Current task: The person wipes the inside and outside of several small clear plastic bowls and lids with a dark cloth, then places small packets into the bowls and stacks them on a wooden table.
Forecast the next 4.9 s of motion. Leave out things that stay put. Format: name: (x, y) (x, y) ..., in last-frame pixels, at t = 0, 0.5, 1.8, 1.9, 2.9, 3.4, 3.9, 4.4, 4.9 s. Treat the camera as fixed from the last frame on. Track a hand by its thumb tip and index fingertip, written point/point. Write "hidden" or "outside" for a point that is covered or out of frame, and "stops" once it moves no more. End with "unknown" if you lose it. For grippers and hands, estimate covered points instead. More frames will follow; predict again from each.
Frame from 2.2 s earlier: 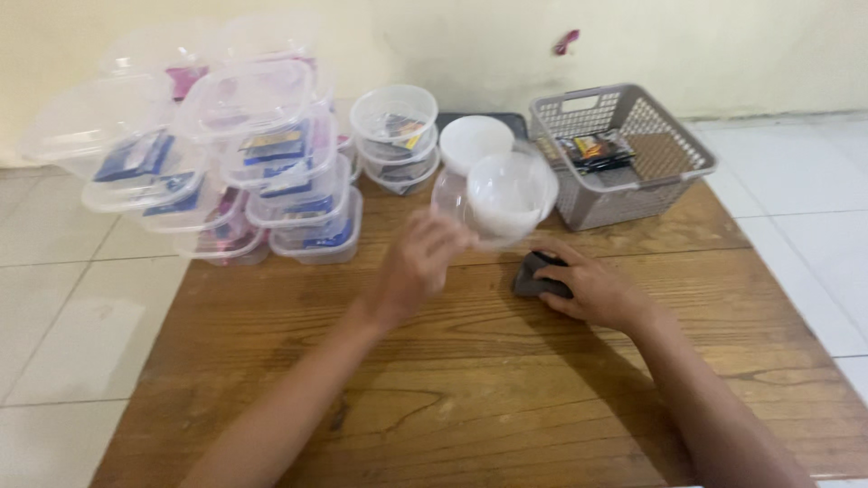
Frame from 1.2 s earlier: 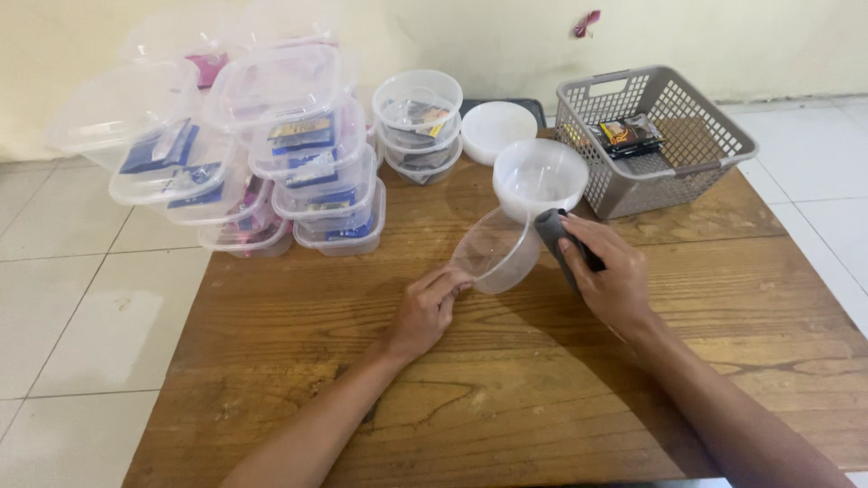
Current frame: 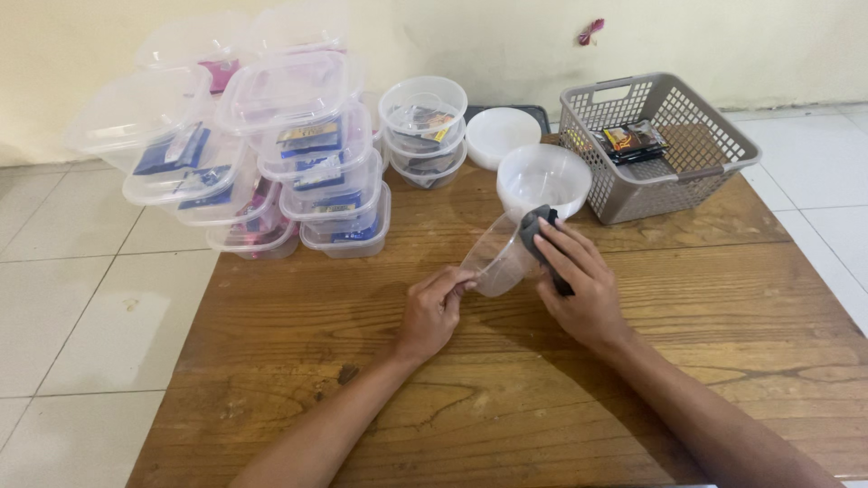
small clear plastic bowl: (499, 255) (492, 236) (469, 219) (471, 227) (466, 226) (496, 256) (496, 258) (500, 256) (502, 256)
dark gray cloth: (544, 244) (503, 268) (517, 295) (538, 266) (549, 296) (509, 280) (503, 280) (513, 305) (508, 305)
left hand: (467, 284)/(478, 278) (460, 280)/(472, 264) (436, 267)/(449, 253) (430, 267)/(447, 253) (442, 266)/(464, 259) (486, 301)/(505, 275) (491, 310)/(480, 243) (487, 309)/(482, 249) (488, 304)/(477, 267)
right hand: (544, 276)/(536, 238) (508, 308)/(488, 291) (524, 289)/(516, 249) (547, 275)/(538, 241) (561, 282)/(550, 250) (523, 312)/(506, 295) (516, 313)/(494, 283) (514, 314)/(492, 287) (499, 323)/(485, 287)

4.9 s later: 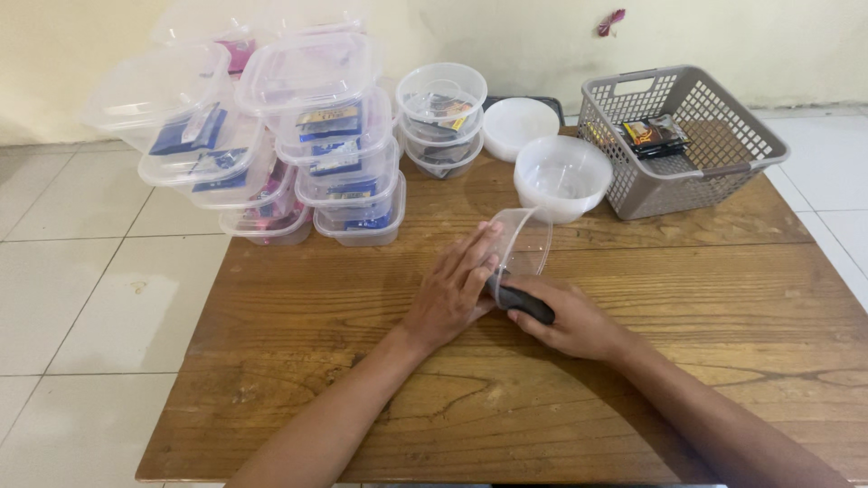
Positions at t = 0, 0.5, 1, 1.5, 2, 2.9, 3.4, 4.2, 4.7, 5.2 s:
small clear plastic bowl: (518, 251) (522, 252) (522, 251) (534, 249) (529, 259) (500, 238) (488, 235) (487, 235) (495, 231) (495, 231)
dark gray cloth: (522, 300) (515, 287) (534, 311) (531, 296) (526, 296) (543, 278) (565, 249) (569, 266) (579, 267) (603, 282)
left hand: (502, 298)/(493, 261) (503, 317)/(499, 245) (506, 317)/(501, 251) (516, 313)/(502, 247) (500, 314)/(490, 237) (497, 292)/(449, 216) (492, 279)/(436, 217) (491, 276)/(439, 217) (506, 292)/(469, 224) (644, 195)/(633, 164)
right hand: (513, 318)/(499, 281) (525, 315)/(504, 285) (521, 300)/(508, 269) (521, 293)/(517, 249) (540, 324)/(513, 294) (560, 310)/(533, 279) (570, 280)/(557, 241) (593, 288)/(568, 270) (580, 285)/(575, 273) (692, 187)/(697, 167)

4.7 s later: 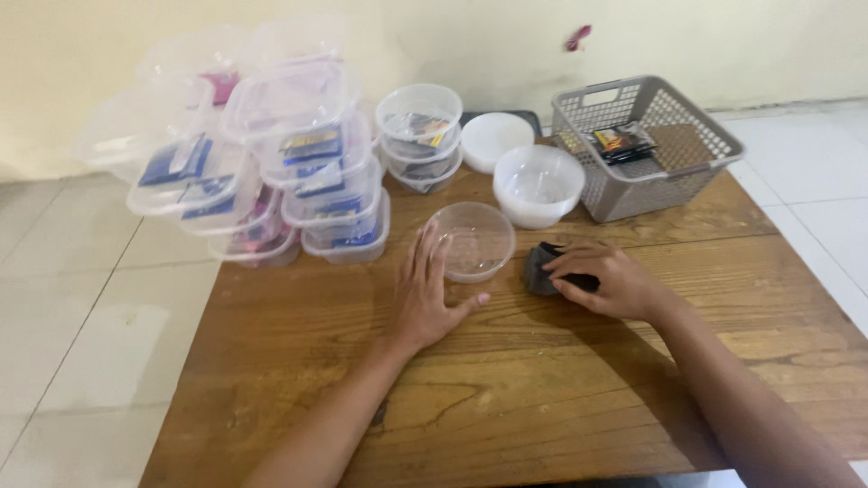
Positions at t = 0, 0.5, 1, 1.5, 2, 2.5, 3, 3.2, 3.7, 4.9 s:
dark gray cloth: (556, 271) (584, 282) stops
small black and orange packet: (621, 138) (621, 138) (641, 153) (634, 157) (627, 113) (483, 252) stops
round translucent plastic lid: (496, 138) (496, 138) (496, 138) (496, 138) (496, 138) (496, 138) (496, 138) (496, 138) (489, 143) (454, 238)
left hand: (486, 299)/(447, 234) (610, 199)/(599, 170) (637, 162)/(635, 151) (617, 151)/(619, 152) (608, 121)/(614, 118) (462, 262)/(478, 241) (483, 265)/(470, 245) (481, 264)/(471, 247) (478, 258)/(469, 247) (446, 247)/(440, 223)
right hand: (556, 288)/(551, 277) (656, 190)/(659, 171) (659, 200)/(670, 171) (659, 198)/(670, 169) (643, 203)/(654, 174) (547, 184)/(546, 172) (499, 171)/(497, 156) (503, 163)/(500, 162) (503, 163)/(501, 163) (492, 282)/(482, 268)

